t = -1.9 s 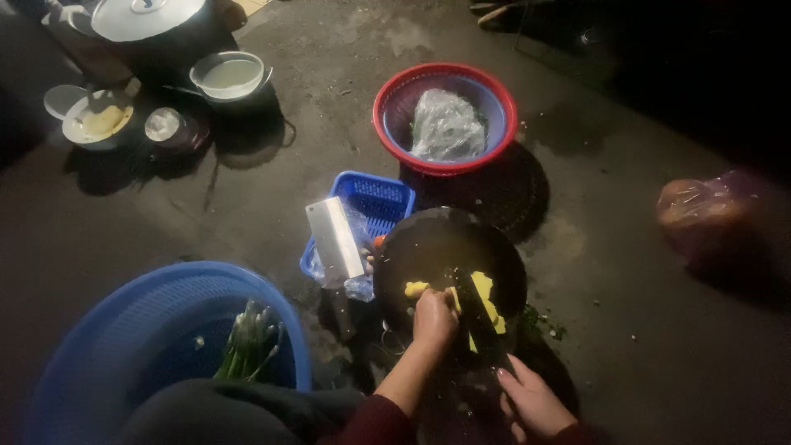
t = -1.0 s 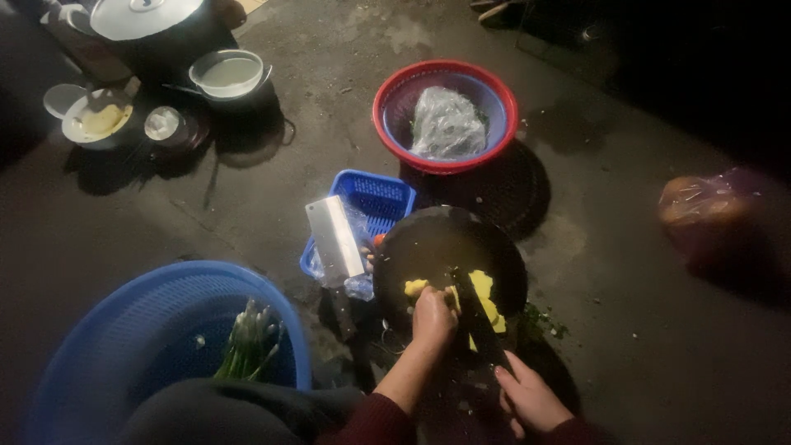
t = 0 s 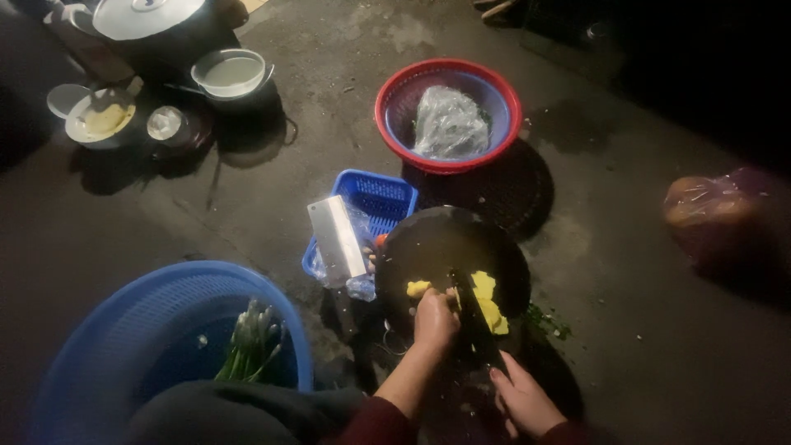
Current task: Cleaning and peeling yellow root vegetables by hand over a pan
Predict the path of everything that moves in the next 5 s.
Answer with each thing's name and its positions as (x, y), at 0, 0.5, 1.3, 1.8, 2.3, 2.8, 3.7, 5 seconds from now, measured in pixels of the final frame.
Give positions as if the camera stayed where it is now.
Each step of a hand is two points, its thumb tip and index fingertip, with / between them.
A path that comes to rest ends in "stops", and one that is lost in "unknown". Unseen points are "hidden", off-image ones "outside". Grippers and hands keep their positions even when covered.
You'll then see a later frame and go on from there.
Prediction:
dark kitchen knife: (477, 324) (472, 329) (513, 329) (513, 331) (511, 331) (506, 324) (518, 327) (504, 333)
left hand: (453, 309)/(459, 303) (456, 310)/(460, 305) (455, 301)/(452, 296) (462, 305)/(444, 293) (462, 315)/(453, 300) (476, 326)/(458, 296) (477, 265)/(475, 260) (462, 301)/(460, 285)
right hand: (495, 374)/(486, 352) (481, 383)/(481, 355) (519, 379)/(520, 353) (518, 381)/(529, 362) (515, 379)/(524, 362) (510, 380)/(513, 361) (517, 372)/(528, 357) (507, 383)/(515, 366)

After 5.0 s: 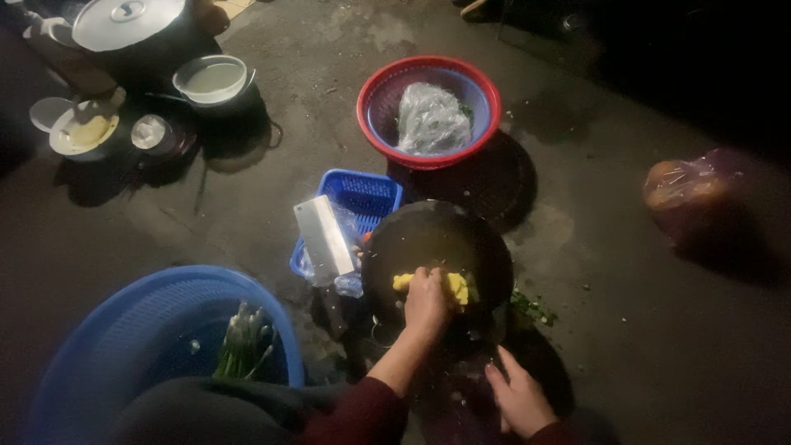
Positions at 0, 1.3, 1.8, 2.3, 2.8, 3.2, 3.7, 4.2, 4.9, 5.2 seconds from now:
bunch of yellow ginger slices: (455, 289) (453, 285) (446, 297) (447, 296) (444, 291) (439, 291) (438, 291) (440, 286) stops
left hand: (445, 292)/(443, 277) (456, 285)/(456, 275) (453, 278)/(456, 269) (437, 275)/(435, 272) (445, 309)/(419, 286) (446, 308)/(414, 289) (414, 305)/(405, 291) (435, 297)/(440, 295) (442, 288)/(438, 282) (443, 297)/(444, 285)

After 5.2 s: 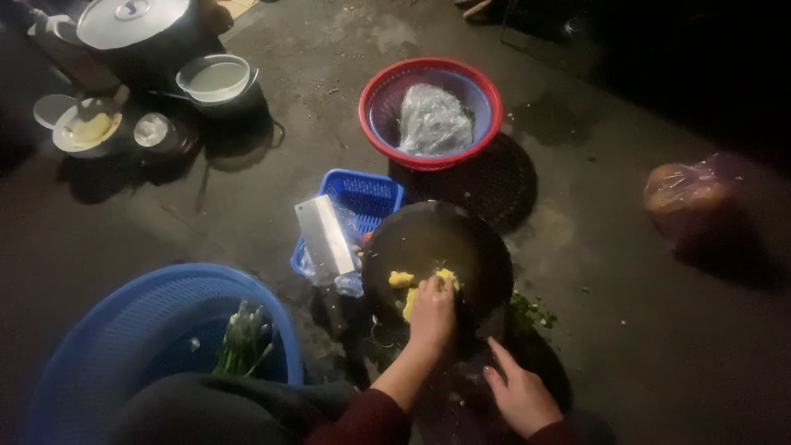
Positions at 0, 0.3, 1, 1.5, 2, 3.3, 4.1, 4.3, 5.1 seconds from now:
dark kitchen knife: (482, 324) (490, 318) (480, 319) (479, 320) (478, 321) (480, 322) (502, 316) (502, 315) (489, 315)
bunch of yellow ginger slices: (445, 282) (444, 279) (445, 279) (449, 283) (444, 284) (447, 288) (448, 300) (446, 301) (461, 286)
left hand: (445, 295)/(446, 284) (449, 287)/(449, 284) (441, 281)/(439, 286) (441, 282)/(440, 277) (439, 300)/(443, 282) (433, 292)/(429, 296) (454, 291)/(465, 273) (459, 278)/(460, 273) (447, 287)/(439, 291)
right hand: (491, 374)/(492, 343) (494, 368)/(500, 344) (489, 369)/(492, 341) (487, 370)/(490, 343) (486, 371)/(490, 342) (487, 371)/(492, 347) (502, 360)/(507, 337) (502, 359)/(509, 340) (491, 367)/(499, 348)

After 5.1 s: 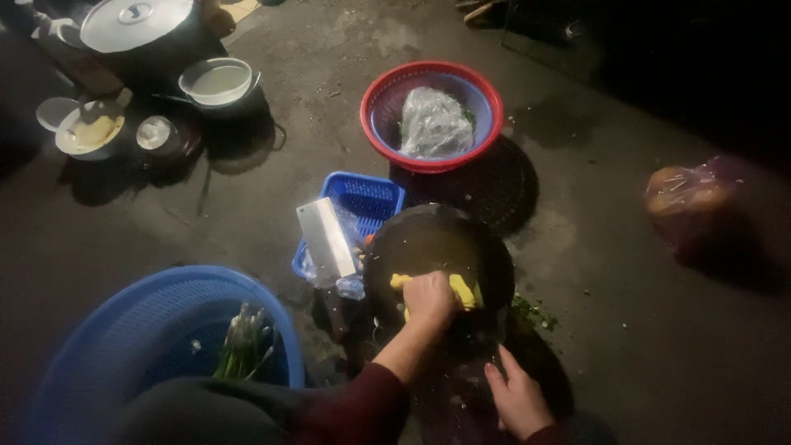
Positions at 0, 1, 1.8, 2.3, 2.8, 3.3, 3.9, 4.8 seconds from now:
left hand: (446, 291)/(438, 295) (449, 303)/(452, 292) (429, 272)/(431, 248) (443, 289)/(448, 291) (416, 279)/(418, 261) (444, 282)/(454, 274) (440, 291)/(435, 285) (455, 290)/(453, 285)

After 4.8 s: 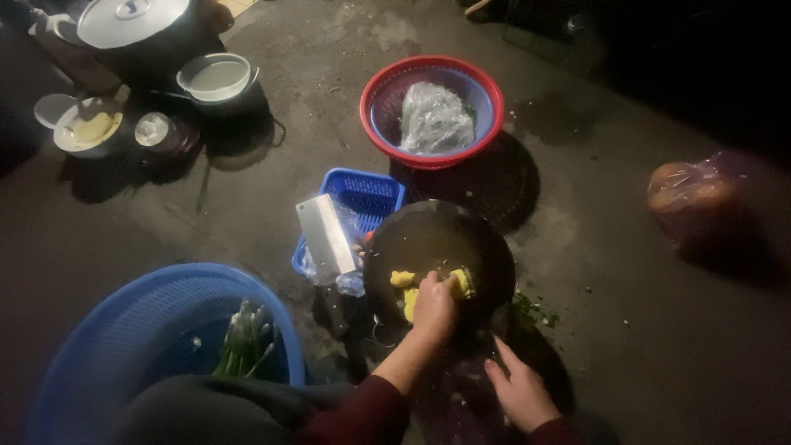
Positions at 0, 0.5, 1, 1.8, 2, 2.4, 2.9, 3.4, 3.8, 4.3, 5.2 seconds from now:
dark kitchen knife: (486, 320) (477, 318) (479, 319) (478, 320) (476, 322) (475, 322) (473, 320) (465, 311) (468, 309) (481, 302) (474, 303)
bunch of yellow ginger slices: (460, 283) (448, 279) (451, 287) (449, 285) (448, 283) (449, 287) (444, 276) stops
left hand: (456, 287)/(455, 282) (447, 295)/(451, 278) (446, 287)/(447, 291) (449, 297)/(446, 295) (445, 287)/(442, 293) (440, 296)/(438, 278) (439, 287)/(440, 270) (444, 281)/(440, 283) (446, 283)/(446, 279) (443, 289)/(444, 287) (443, 284)/(443, 280)
right hand: (491, 368)/(496, 340) (485, 367)/(489, 337) (487, 369)/(490, 340) (484, 370)/(488, 341) (485, 372)/(487, 344) (485, 372)/(486, 344) (485, 372)/(487, 345) (480, 371)/(486, 339) (486, 366)/(489, 334) (506, 339)/(510, 319) (498, 344)/(498, 324)

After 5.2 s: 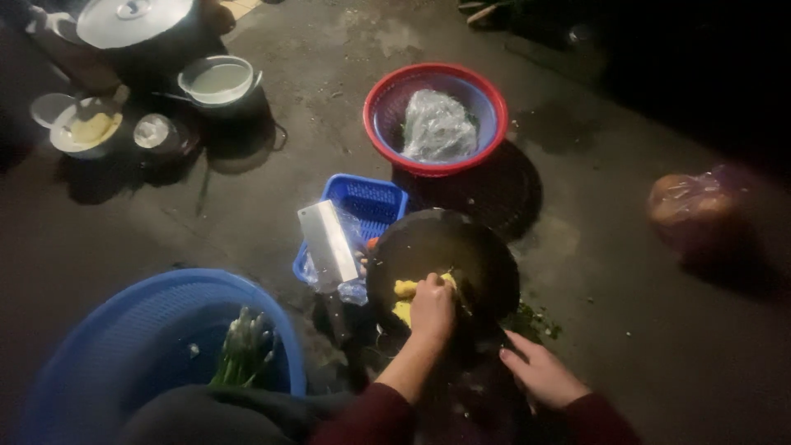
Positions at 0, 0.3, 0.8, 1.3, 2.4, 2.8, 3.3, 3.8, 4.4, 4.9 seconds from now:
dark kitchen knife: (480, 313) (543, 292) (510, 308) (466, 308) stops
left hand: (449, 293)/(448, 289) (452, 292)/(449, 291) (449, 294)/(448, 290) (450, 296)/(452, 291) (446, 298)/(447, 299) (444, 301)/(448, 298) (446, 300)/(450, 300) (451, 306)/(451, 306) (445, 302)/(447, 303) (445, 299)/(446, 302)
right hand: (505, 356)/(504, 335) (541, 334)/(557, 320) (517, 358)/(524, 327) (489, 373)/(491, 339) (485, 368)/(486, 335) (485, 369)/(485, 336) (481, 366)/(482, 332) (480, 356)/(481, 325) (484, 366)/(484, 332) (484, 371)/(485, 335)

